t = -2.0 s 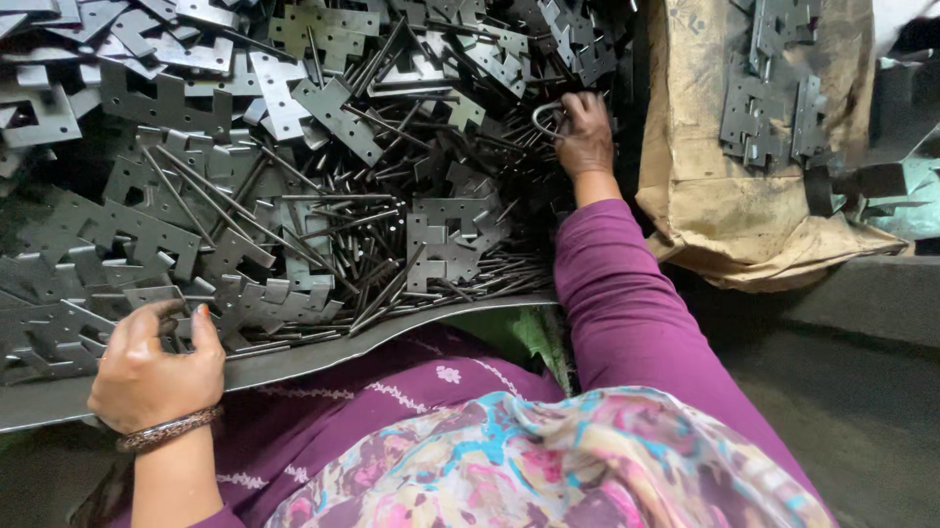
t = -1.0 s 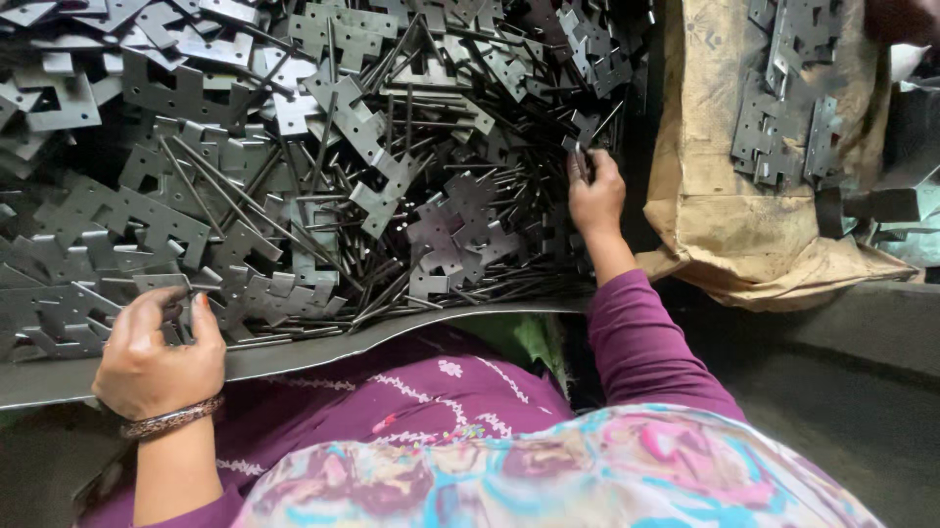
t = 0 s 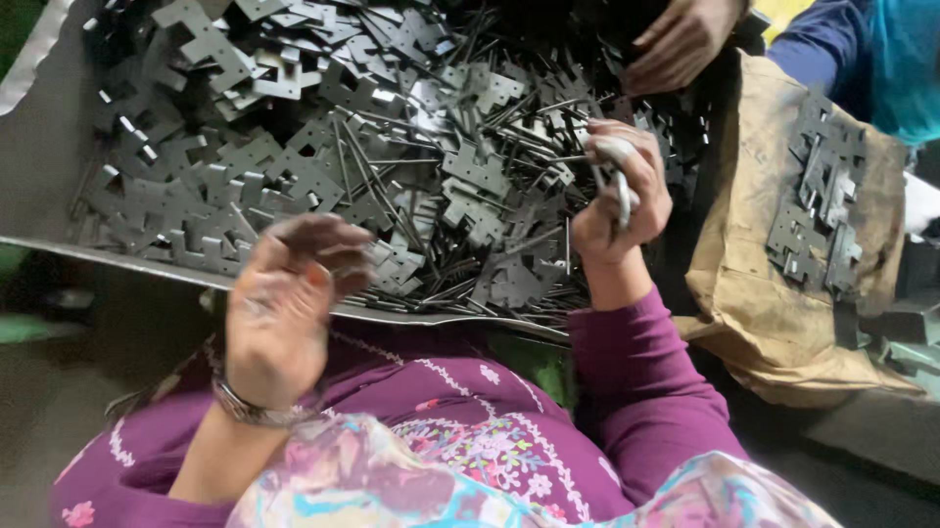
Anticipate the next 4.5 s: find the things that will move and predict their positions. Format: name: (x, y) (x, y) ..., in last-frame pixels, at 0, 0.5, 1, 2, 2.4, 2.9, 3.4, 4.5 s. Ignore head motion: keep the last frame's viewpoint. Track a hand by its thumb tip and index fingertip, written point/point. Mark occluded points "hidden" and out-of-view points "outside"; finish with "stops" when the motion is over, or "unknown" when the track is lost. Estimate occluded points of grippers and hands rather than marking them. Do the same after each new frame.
U-shaped bent metal rod: (617, 188) (660, 240) (580, 205) (214, 142) (170, 136) stops
notched steel hinge leaf: hidden hidden hidden hidden hidden hidden (367, 224) (315, 170)
left hand: (329, 283)/(332, 245) (440, 343)/(442, 325) (339, 379)/(337, 361) (248, 428)/(236, 415) (301, 342)/(287, 327) (356, 237)/(323, 206) (374, 211)/(360, 201) (286, 197)/(269, 165)
right hand: (608, 186)/(599, 143) (617, 236)/(627, 230) (573, 197)/(576, 195) (292, 198)/(187, 161) (557, 277)/(557, 231) (539, 243)/(549, 205) (509, 195)/(520, 178) (455, 264)/(444, 246)

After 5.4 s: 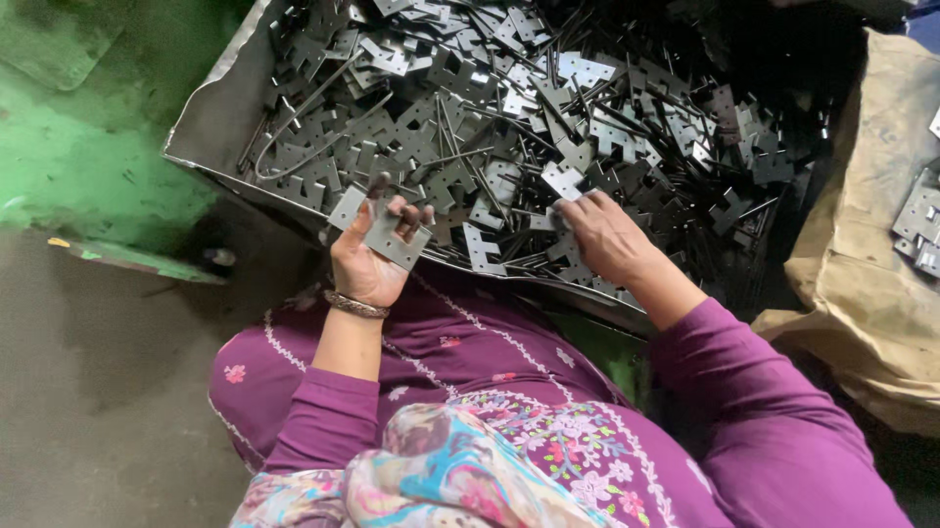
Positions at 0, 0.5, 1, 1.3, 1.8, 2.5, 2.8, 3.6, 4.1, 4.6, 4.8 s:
notched steel hinge leaf: (379, 227) (469, 252) (600, 226) (620, 258) (617, 248) (625, 261) (607, 248) (612, 259) stops
notched steel hinge leaf: (564, 185) (488, 229) (604, 223) (624, 256) (622, 247) (628, 257) stops
left hand: (365, 206)/(384, 178) (429, 203)/(483, 204) (479, 238)/(467, 191) (462, 221)/(459, 184) (456, 235)/(452, 191) (475, 244)/(465, 197) (462, 238)/(452, 200) (462, 234)/(448, 193) stops
right hand: (579, 235)/(560, 206) (502, 263)/(501, 219) (610, 251)/(608, 217) (630, 281)/(623, 247) (633, 278)/(622, 240) (639, 282)/(636, 248) (630, 285)/(618, 241) (630, 290)/(621, 253) stops

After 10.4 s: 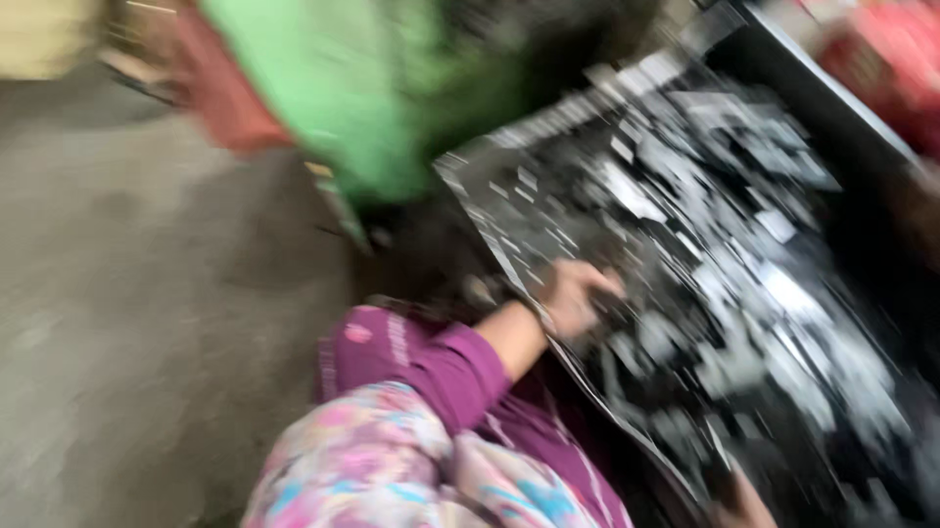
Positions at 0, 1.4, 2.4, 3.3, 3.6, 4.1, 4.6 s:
notched steel hinge leaf: (720, 455) (716, 441) (733, 450) stops
notched steel hinge leaf: hidden (721, 441) (738, 452) stops
notched steel hinge leaf: hidden (626, 299) (593, 329) (601, 328) stops
left hand: (623, 300)/(619, 293) (608, 301)/(629, 292) (587, 328)/(593, 322) (592, 328)/(600, 319) stops
right hand: (691, 440)/(699, 401) (722, 479)/(727, 438) (739, 492)/(747, 452) stops

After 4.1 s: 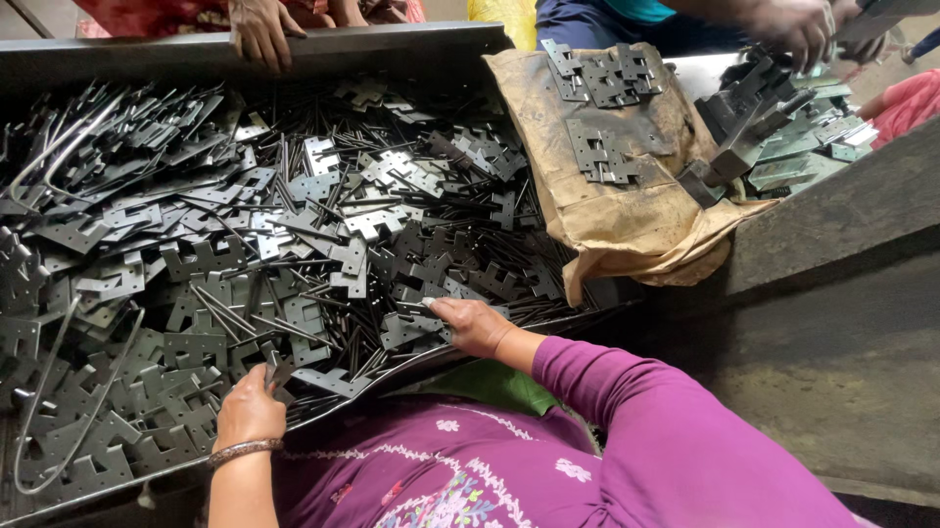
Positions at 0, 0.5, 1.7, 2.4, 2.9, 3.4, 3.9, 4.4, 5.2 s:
left hand: (266, 391)/(267, 367) (267, 388)/(267, 367) (267, 385)/(264, 365) (263, 389)/(264, 366) (261, 387)/(262, 365) (258, 388)/(263, 360) (259, 390)/(262, 361) (251, 385)/(250, 361) (251, 381)/(251, 357)

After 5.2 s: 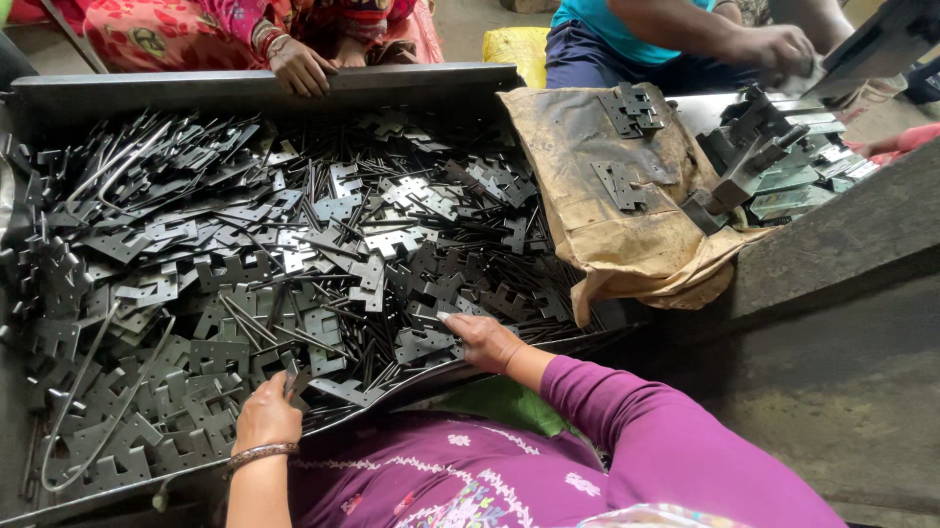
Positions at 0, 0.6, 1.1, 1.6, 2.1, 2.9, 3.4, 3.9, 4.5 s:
notched steel hinge leaf: (436, 321) (437, 320) (465, 272) (594, 185) (595, 194) stops
notched steel hinge leaf: (439, 318) (439, 316) (465, 269) (591, 186) (588, 201) stops
notched steel hinge leaf: (297, 381) (298, 381) (298, 380) (286, 381) (284, 380) (293, 415) (500, 270) (634, 177) (605, 198)
notched steel hinge leaf: hidden hidden hidden hidden (401, 275) (305, 377) (369, 344) (637, 178) (609, 196)
notched steel hinge leaf: hidden hidden hidden hidden hidden hidden hidden (185, 386) (252, 373)
left hand: (285, 396)/(285, 373) (290, 395)/(290, 374) (286, 401)/(289, 381) (283, 399)/(286, 381) (280, 405)/(284, 377) (302, 377)/(320, 356) (331, 381)/(307, 367) (237, 416)/(199, 387) (265, 381)/(240, 365)
right hand: (469, 337)/(440, 313) (468, 335)/(441, 313) (494, 287)/(473, 268) (601, 198)/(598, 174) (395, 292)/(401, 287) (356, 361)/(346, 368) (381, 340)/(363, 314) (617, 181)/(619, 157) (441, 321)/(439, 292)

